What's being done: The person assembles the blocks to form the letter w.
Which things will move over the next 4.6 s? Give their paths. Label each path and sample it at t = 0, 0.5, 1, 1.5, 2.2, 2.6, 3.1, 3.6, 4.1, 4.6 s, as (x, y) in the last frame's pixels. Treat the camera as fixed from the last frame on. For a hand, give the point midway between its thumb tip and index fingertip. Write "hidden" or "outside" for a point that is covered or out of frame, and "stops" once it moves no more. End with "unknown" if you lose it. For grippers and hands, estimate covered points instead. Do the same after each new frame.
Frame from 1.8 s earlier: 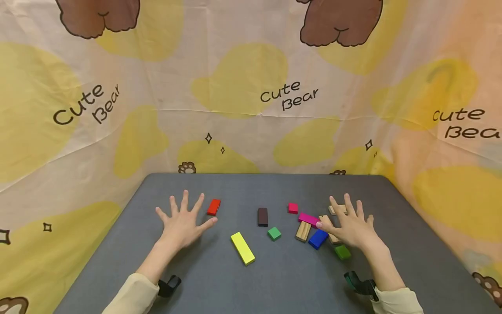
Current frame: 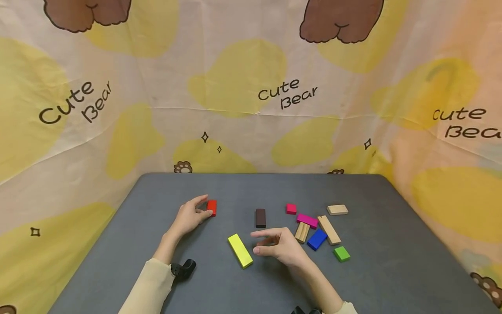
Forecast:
red rectangular block: (212, 208) (211, 207) (212, 208) (215, 217) (221, 232) (223, 231) stops
left hand: (206, 204) (207, 202) (207, 204) (210, 214) (215, 228) (217, 227) (219, 228) stops
right hand: (250, 244) (245, 252) (242, 257) stops

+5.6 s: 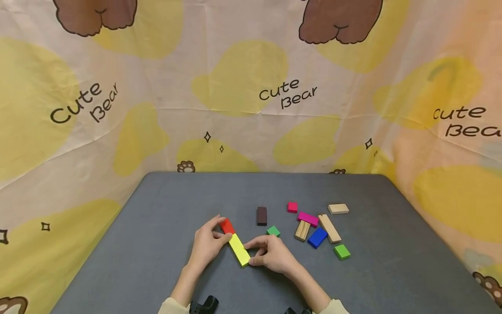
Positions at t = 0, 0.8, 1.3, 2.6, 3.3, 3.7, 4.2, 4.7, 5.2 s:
green square block: (273, 231) (273, 231) (273, 232) (271, 233) (272, 248) (261, 264) stops
right hand: (243, 256) (262, 237) (269, 233) (270, 234) (270, 246) (259, 265) stops

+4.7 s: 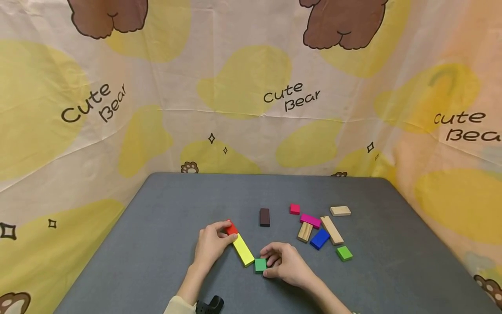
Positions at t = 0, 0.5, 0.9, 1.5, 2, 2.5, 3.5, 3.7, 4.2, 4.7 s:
right hand: (259, 266) (259, 266) (259, 267) (259, 267) (260, 266) (269, 248) (271, 216) (269, 214) stops

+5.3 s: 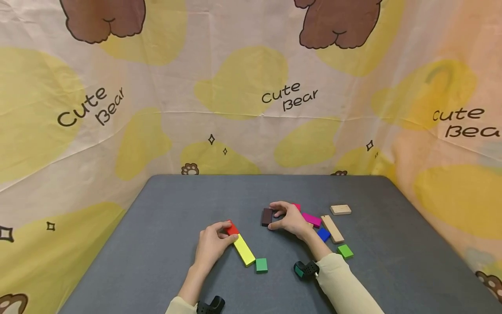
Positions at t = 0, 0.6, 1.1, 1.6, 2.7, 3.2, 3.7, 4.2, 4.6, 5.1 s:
dark brown block: (267, 216) (267, 218) (269, 225) (279, 236) (274, 247) stops
right hand: (265, 217) (266, 218) (268, 225) (277, 235) (273, 249) stops

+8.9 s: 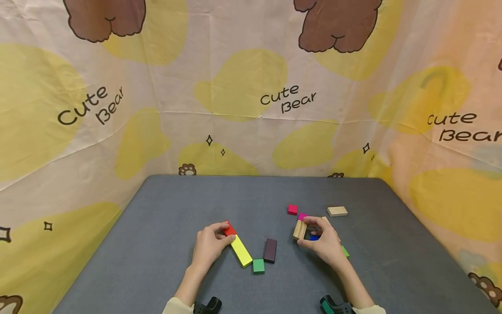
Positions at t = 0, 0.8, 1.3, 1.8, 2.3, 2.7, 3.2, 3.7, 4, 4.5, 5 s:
striped wooden block: (300, 230) (284, 227) (281, 227) (276, 229) stops
right hand: (298, 231) (282, 226) (281, 226) (275, 226) (275, 228) (274, 228) (274, 229) (274, 229) (274, 229) (284, 217) (292, 207)

